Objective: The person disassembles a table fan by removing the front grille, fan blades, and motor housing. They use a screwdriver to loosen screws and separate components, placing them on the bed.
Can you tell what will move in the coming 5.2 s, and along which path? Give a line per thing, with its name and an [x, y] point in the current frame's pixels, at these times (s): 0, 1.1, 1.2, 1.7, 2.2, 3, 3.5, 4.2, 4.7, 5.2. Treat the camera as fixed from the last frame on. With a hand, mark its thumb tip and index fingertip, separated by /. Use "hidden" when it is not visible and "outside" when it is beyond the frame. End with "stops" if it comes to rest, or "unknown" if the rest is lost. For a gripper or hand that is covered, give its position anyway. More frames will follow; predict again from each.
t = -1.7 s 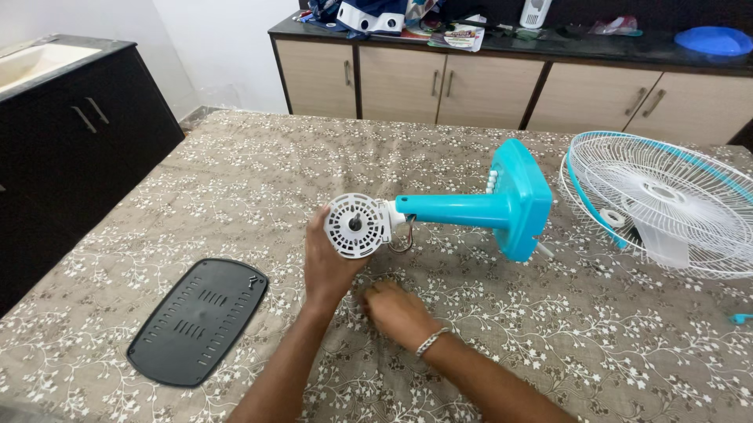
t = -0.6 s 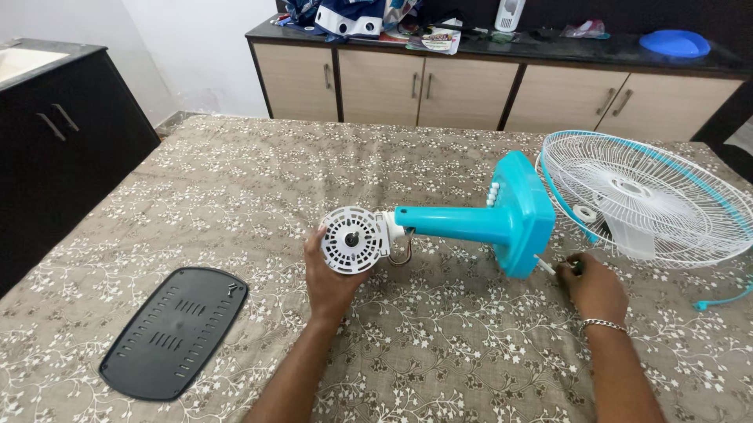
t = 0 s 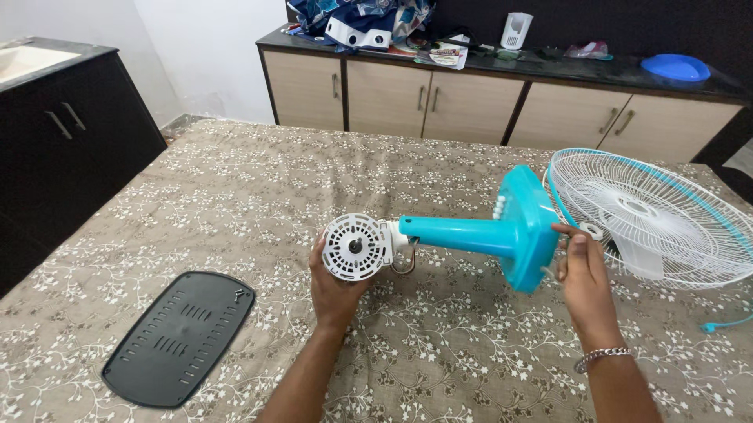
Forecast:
green-handled screwdriver: hidden [390, 263] [388, 262] [388, 260] [385, 265] [380, 270] [383, 269] [383, 269] [381, 270] [372, 266]
right hand: [580, 236]/[555, 229] [382, 269]/[391, 257] [379, 268]/[389, 256] [374, 266]/[391, 252] [372, 272]/[389, 259] [367, 279]/[382, 263] [371, 275]/[385, 261] [370, 277]/[383, 261] [369, 278]/[382, 263] [361, 277]/[368, 256]

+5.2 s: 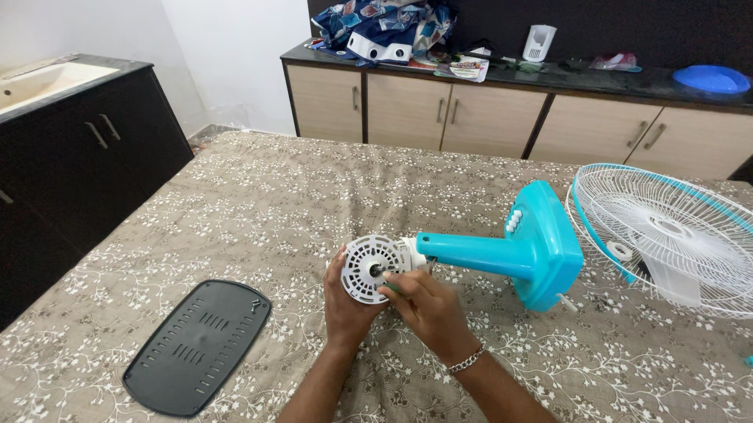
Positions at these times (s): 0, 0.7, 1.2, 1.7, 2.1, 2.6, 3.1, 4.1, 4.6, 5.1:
right hand: [380, 297]/[388, 275] [390, 303]/[381, 282] [391, 299]/[382, 278] [398, 302]/[389, 277] [388, 302]/[388, 277] [391, 294]/[392, 275] [388, 302]/[386, 288] [383, 315]/[380, 288] stops

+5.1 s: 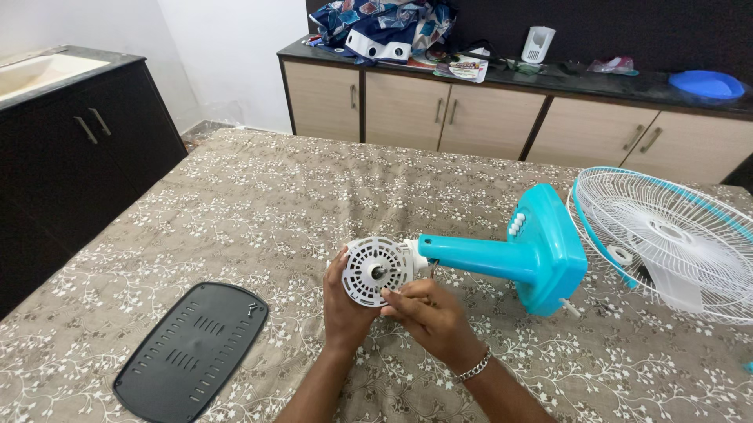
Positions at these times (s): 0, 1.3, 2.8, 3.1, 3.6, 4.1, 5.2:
green-handled screwdriver: hidden [398, 294] [400, 308] [379, 311] [381, 316] [380, 318] hidden
right hand: [385, 317]/[381, 297] [400, 304]/[397, 282] [388, 314]/[382, 291] [373, 355]/[364, 346] [374, 372]/[380, 366] [349, 372]/[373, 371] [395, 291]/[401, 292]

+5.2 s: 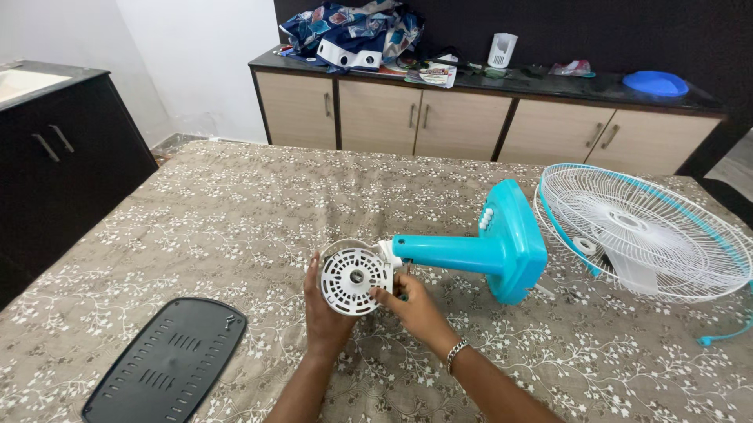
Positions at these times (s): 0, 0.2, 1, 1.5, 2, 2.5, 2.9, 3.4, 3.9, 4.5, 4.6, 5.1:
turquoise table fan body with white motor housing: [445, 251] [446, 254] [466, 247] [456, 261] [439, 253] stops
round white slotted motor cover: [355, 281] [357, 282] [423, 242] [413, 259] [394, 277] [397, 274] [410, 281] stops
left hand: [373, 300]/[316, 261] [373, 301]/[311, 260] [359, 277]/[320, 240] [325, 309]/[295, 258] [324, 284]/[329, 276] [392, 294]/[395, 288] [400, 303]/[402, 298] [397, 303]/[403, 300] [393, 300]/[401, 296] [398, 297]/[406, 296] [397, 297]/[405, 297] [391, 298]/[396, 289]
right hand: [371, 292]/[378, 292] [377, 293]/[377, 288] [432, 266]/[429, 260] [422, 280]/[420, 275] [410, 296]/[405, 296] [427, 284]/[439, 275] [413, 307]/[415, 301] [412, 309]/[417, 302] [413, 315]/[419, 311] [592, 295]/[595, 291] [590, 301]/[593, 295] [591, 289]/[589, 293]

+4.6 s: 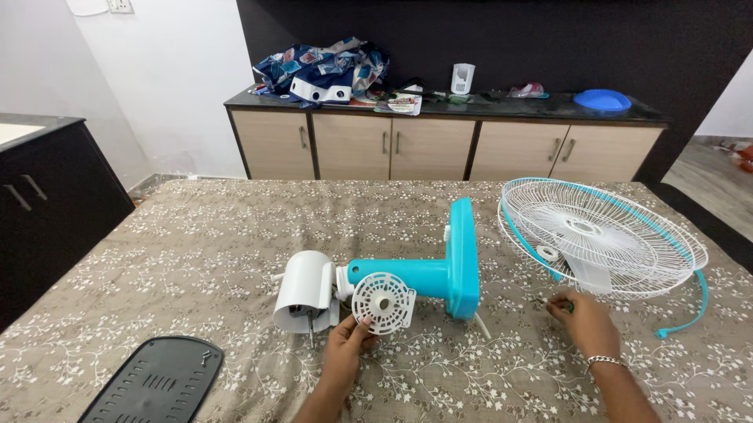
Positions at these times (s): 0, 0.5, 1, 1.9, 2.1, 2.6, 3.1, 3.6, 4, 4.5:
turquoise table fan body with white motor housing: [402, 273] [402, 273] [402, 273] [397, 274] [396, 275] [398, 275] [403, 276] [397, 277] [398, 284] [370, 236]
round white slotted motor cover: [382, 303] [380, 301] [428, 300] [567, 292] [583, 302] [593, 313] [582, 331] stops
green-handled screwdriver: [568, 305] [562, 302] [495, 331] [604, 317] [605, 327] [570, 327] [518, 330] [467, 333] hidden hidden
left hand: [367, 318]/[376, 317] [362, 319]/[367, 310] [401, 299]/[403, 278] [315, 295]/[282, 270] [317, 298]/[280, 271] [322, 300]/[280, 271] [309, 292]/[286, 271] [303, 273]/[266, 277] [303, 281]/[289, 290] [294, 297]/[269, 305]
right hand: [547, 306]/[550, 300] [546, 295]/[547, 299] [465, 317]/[455, 310] [582, 310]/[590, 298] [593, 326]/[598, 319] [530, 333]/[549, 307] [449, 307]/[472, 301] [439, 327]/[454, 321] [409, 296]/[411, 302] [387, 222]/[396, 216]

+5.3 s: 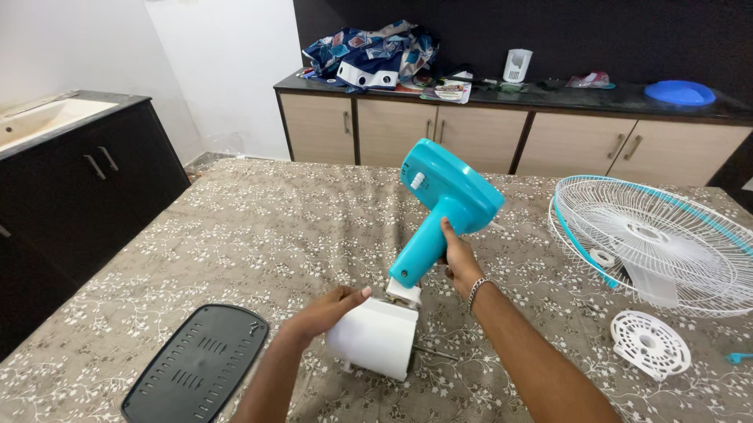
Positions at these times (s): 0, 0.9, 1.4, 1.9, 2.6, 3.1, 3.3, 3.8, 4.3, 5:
turquoise table fan body with white motor housing: [425, 247] [407, 242] [376, 245] [331, 243] [318, 246] [315, 250] [315, 250] [318, 248] [315, 247] [312, 241]
green-handled screwdriver: hidden [441, 353] [447, 362] [449, 333] [448, 358] [474, 338] [485, 330] [510, 311] stops
left hand: [365, 293]/[354, 297] [400, 265]/[393, 272] [378, 265]/[382, 272] [341, 253]/[343, 261] [331, 249]/[341, 254] [329, 252]/[344, 256] [330, 253]/[345, 257] [325, 254]/[342, 256] [321, 254]/[340, 254] [315, 251]/[335, 249]
right hand: [444, 220]/[436, 240] [408, 365]/[426, 358] [424, 353]/[422, 357] [434, 323]/[424, 333] [446, 309]/[440, 293] [491, 292]/[489, 280] [497, 310]/[493, 294] [412, 342]/[439, 288] [399, 338]/[435, 285] [406, 355]/[424, 294]

